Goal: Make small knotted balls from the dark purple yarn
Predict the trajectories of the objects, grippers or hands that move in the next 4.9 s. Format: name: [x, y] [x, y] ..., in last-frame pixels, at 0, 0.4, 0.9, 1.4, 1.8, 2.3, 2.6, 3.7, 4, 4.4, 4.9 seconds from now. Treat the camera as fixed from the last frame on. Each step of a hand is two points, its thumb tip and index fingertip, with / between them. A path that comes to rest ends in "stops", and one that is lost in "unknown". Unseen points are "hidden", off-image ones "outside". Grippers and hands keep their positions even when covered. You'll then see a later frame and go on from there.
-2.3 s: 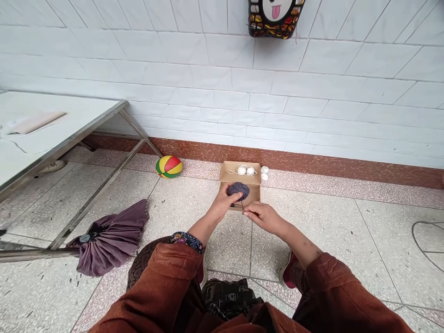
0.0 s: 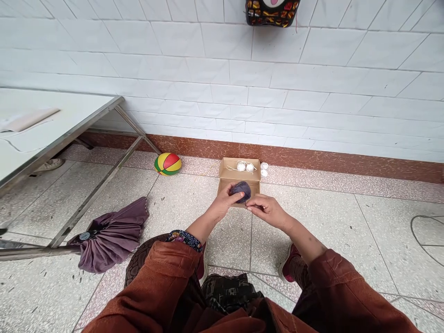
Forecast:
dark purple yarn ball: [241, 192] [252, 208] [239, 191] [248, 205] [245, 196] [242, 198] [250, 206] [248, 202] [239, 193] [251, 209] [239, 193]
left hand: [244, 194]/[242, 186] [252, 215]/[257, 195] [241, 192]/[241, 183] [251, 212]/[253, 194] [242, 200]/[247, 185] [245, 208]/[245, 186] [248, 216]/[254, 188] [249, 213]/[253, 190] [244, 202]/[241, 184] [251, 220]/[253, 188] [246, 202]/[242, 184]
right hand: [248, 208]/[246, 209] [255, 197]/[252, 198] [246, 208]/[246, 212] [253, 201]/[252, 202] [254, 196]/[252, 199] [254, 198]/[252, 202] [255, 190]/[254, 196] [253, 199]/[248, 200] [246, 212]/[247, 218] [254, 193]/[255, 198] [245, 210]/[244, 215]

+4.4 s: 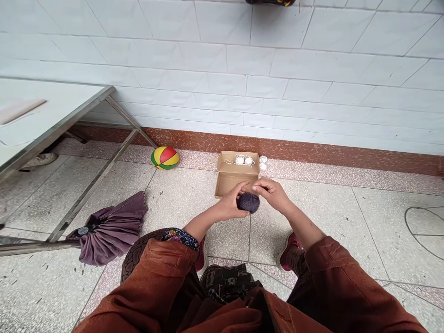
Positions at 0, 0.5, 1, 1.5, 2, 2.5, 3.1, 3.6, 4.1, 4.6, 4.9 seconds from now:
dark purple yarn ball: [249, 203] [238, 187] [248, 203] [235, 182] [242, 195] [236, 184] [247, 201] [235, 182] [243, 198] [237, 184] [239, 192]
left hand: [249, 214]/[252, 182] [244, 195]/[241, 178] [248, 216]/[251, 182] [237, 189]/[235, 174] [245, 207]/[243, 179] [236, 192]/[237, 175] [248, 214]/[251, 185] [236, 189]/[236, 175] [245, 211]/[246, 180] [241, 193]/[238, 177] [244, 201]/[241, 184]
right hand: [253, 187]/[253, 192] [244, 204]/[242, 208] [255, 185]/[254, 190] [247, 202]/[246, 201] [254, 193]/[254, 197] [247, 200]/[246, 195] [253, 192]/[252, 197] [247, 201]/[246, 204] [254, 190]/[252, 194] [248, 200]/[249, 205] [252, 198]/[251, 202]

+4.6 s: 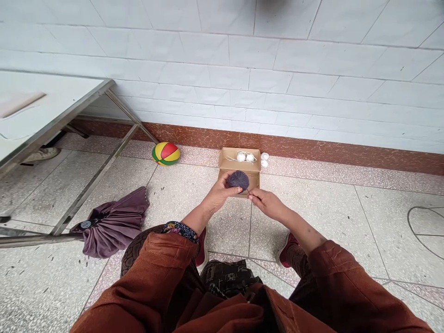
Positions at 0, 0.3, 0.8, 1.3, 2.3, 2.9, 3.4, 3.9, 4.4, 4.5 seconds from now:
dark purple yarn ball: [238, 181] [239, 189] [241, 186] [240, 189] [245, 200] [246, 190] [243, 190] [244, 191] [244, 195] [252, 203]
left hand: [242, 190]/[239, 174] [244, 199]/[242, 181] [239, 193]/[244, 176] [244, 199]/[241, 175] [244, 213]/[247, 179] [242, 188]/[250, 175] [247, 197]/[243, 176] [243, 202]/[248, 181] [248, 206]/[246, 181] [251, 213]/[255, 183]
right hand: [249, 197]/[250, 202] [253, 196]/[252, 199] [251, 190]/[249, 194] [254, 192]/[253, 195] [250, 189]/[250, 194] [255, 193]/[253, 196] [256, 200]/[253, 203] [254, 188]/[251, 190] [253, 192]/[252, 196] [256, 187]/[256, 191]

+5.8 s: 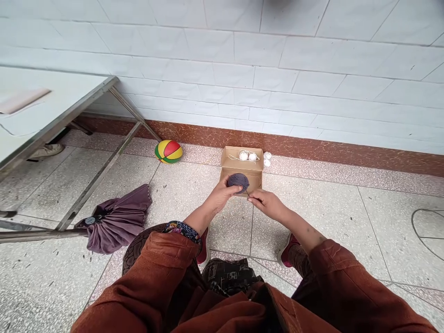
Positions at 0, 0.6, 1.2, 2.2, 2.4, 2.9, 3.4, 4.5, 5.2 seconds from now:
dark purple yarn ball: [238, 183] [255, 199] [248, 195] [253, 200] [248, 191] [247, 194] [238, 182] hidden [245, 189]
left hand: [242, 189]/[241, 177] [251, 208]/[261, 182] [251, 205]/[251, 183] [251, 206]/[259, 182] [248, 194]/[254, 178] [251, 203]/[250, 180] [239, 185]/[241, 172] unknown
right hand: [249, 200]/[248, 202] [260, 186]/[258, 191] [258, 192]/[258, 196] [258, 187]/[257, 193] [257, 195]/[254, 197] [254, 194]/[253, 197] [251, 194]/[249, 198] [248, 204]/[247, 206] [255, 191]/[254, 195]

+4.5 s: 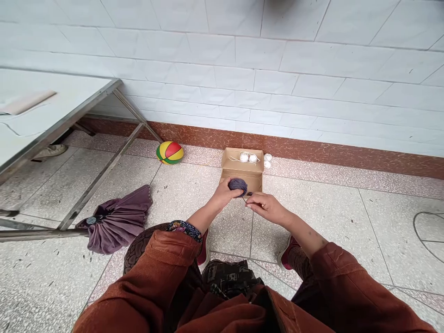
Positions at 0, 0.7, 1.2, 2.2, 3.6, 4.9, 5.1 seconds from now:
dark purple yarn ball: hidden [245, 189] [243, 194] [248, 201] [246, 193] [238, 190] [250, 203]
right hand: [248, 204]/[247, 207] [255, 191]/[254, 195] [254, 193]/[253, 198] [254, 192]/[255, 196] [256, 190]/[256, 196] [248, 206]/[248, 210] [254, 193]/[254, 198]

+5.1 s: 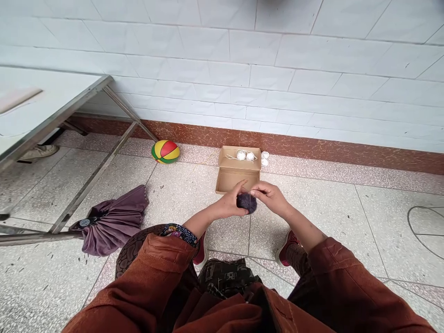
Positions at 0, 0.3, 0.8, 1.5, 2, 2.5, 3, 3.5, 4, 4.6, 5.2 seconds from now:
dark purple yarn ball: [247, 203] [245, 196] [239, 194] [233, 184] [252, 206] [233, 185] [251, 206] [234, 188] [249, 202] [246, 199] [255, 183]
left hand: [248, 213]/[249, 179] [243, 204]/[250, 184] [244, 203]/[242, 183] [237, 188]/[234, 177] [249, 216]/[256, 186] [237, 189]/[234, 178] [245, 215]/[254, 184] [238, 196]/[236, 180] [244, 209]/[253, 183] [246, 208]/[249, 181] [257, 191]/[259, 174]
right hand: [250, 192]/[250, 197] [252, 191]/[252, 197] [247, 202]/[246, 204] [243, 204]/[243, 207] [252, 190]/[250, 193] [242, 206]/[243, 210] [254, 186]/[253, 190] [243, 207]/[243, 211] [253, 188]/[252, 193] [251, 193]/[249, 196] [257, 199]/[255, 202]

